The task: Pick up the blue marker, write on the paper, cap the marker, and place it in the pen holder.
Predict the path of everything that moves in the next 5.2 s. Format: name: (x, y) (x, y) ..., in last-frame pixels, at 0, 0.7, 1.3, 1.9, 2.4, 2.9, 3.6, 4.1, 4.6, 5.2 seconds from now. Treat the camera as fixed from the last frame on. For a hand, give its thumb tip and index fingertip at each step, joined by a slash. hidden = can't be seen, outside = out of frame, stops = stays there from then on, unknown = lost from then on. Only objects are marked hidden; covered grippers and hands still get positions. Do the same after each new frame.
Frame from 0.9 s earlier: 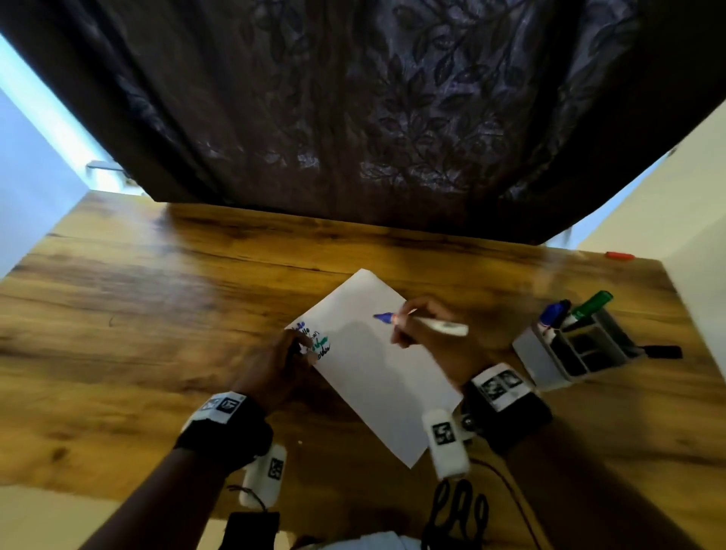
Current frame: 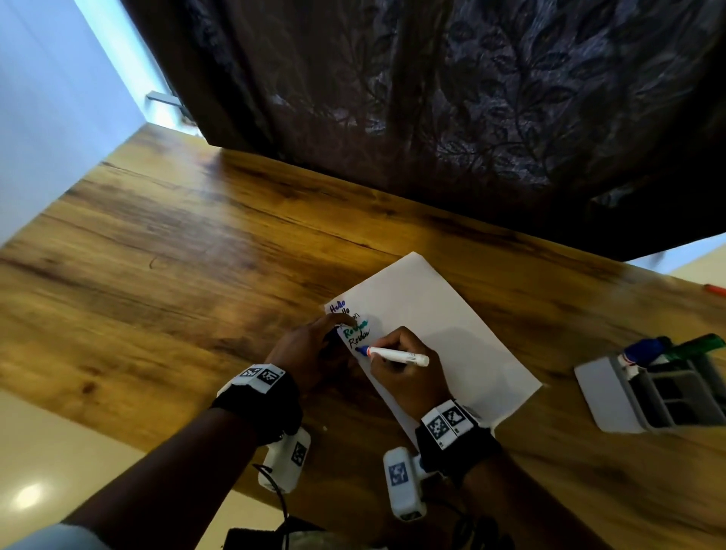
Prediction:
white marker with blue tip: (392, 355) (395, 360) (401, 357) (400, 362) (402, 358) (405, 358) (407, 358) (410, 356) (434, 328) (427, 304)
blue marker cap: (331, 337) (332, 334) (331, 334) (332, 335) (331, 335) (331, 335) (330, 335) (331, 335) (330, 335) (353, 313)
left hand: (349, 360)/(351, 319) (349, 361)/(351, 321) (343, 359)/(351, 321) (350, 361)/(352, 320) (351, 361)/(350, 320) (351, 362)/(351, 320) (350, 361)/(351, 321) (352, 362)/(352, 320) (356, 362)/(349, 316) (358, 326)/(374, 315)
right hand: (369, 354)/(378, 350) (372, 358)/(381, 354) (380, 354)/(385, 340) (376, 361)/(386, 353) (377, 356)/(389, 350) (380, 356)/(392, 352) (383, 354)/(393, 349) (387, 348)/(397, 344) (417, 327)/(421, 321) (414, 305)/(414, 301)

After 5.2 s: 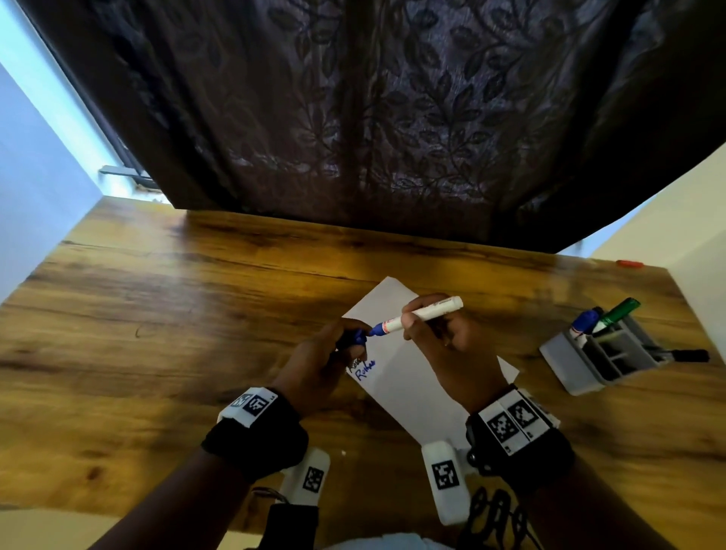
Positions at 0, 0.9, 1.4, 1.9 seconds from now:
white marker with blue tip: (416, 316) (460, 305) (547, 344) (712, 316)
blue marker cap: (352, 338) (408, 316) (532, 323) outside
left hand: (358, 349)/(371, 336) (410, 322)/(427, 311) (547, 339)/(548, 326) (598, 343)/(605, 321)
right hand: (406, 320)/(405, 316) (453, 293)/(442, 305) (546, 357)/(543, 342) (719, 308)/outside

